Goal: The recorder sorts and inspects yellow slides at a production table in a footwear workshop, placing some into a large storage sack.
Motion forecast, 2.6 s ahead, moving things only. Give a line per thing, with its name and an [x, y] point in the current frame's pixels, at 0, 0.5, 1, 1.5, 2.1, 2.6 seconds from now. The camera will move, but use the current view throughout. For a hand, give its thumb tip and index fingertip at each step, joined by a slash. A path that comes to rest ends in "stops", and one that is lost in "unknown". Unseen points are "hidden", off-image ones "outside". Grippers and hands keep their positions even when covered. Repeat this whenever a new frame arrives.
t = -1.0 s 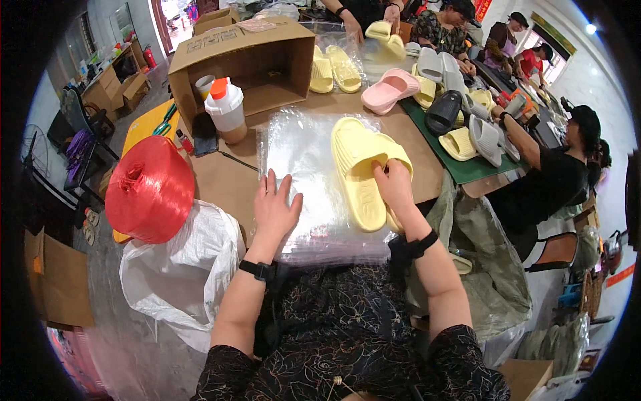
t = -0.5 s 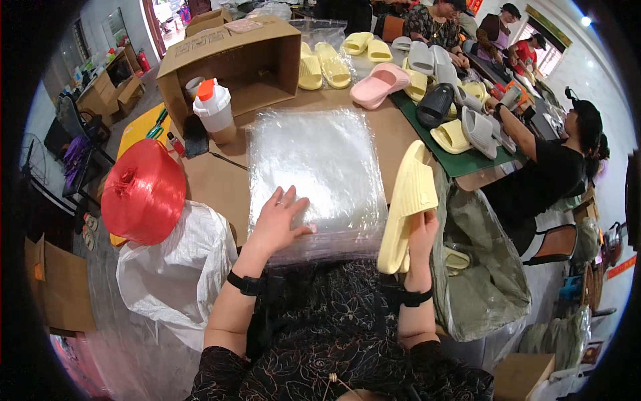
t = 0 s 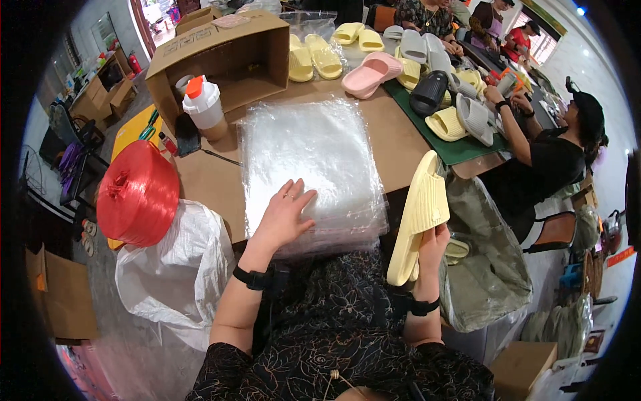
pair of yellow slides: [420, 216] [407, 221] [403, 223] [365, 234] [325, 160] [308, 147]
left hand: [313, 224]/[314, 191] [324, 213]/[320, 190] [305, 197]/[305, 188] [317, 193]/[319, 181] [334, 217]/[342, 200] [296, 224]/[287, 188]
right hand: [427, 216]/[426, 206] [415, 223]/[415, 211] [410, 226]/[411, 216] [367, 241]/[378, 239] [323, 163]/[331, 163] [319, 189]/[325, 170]

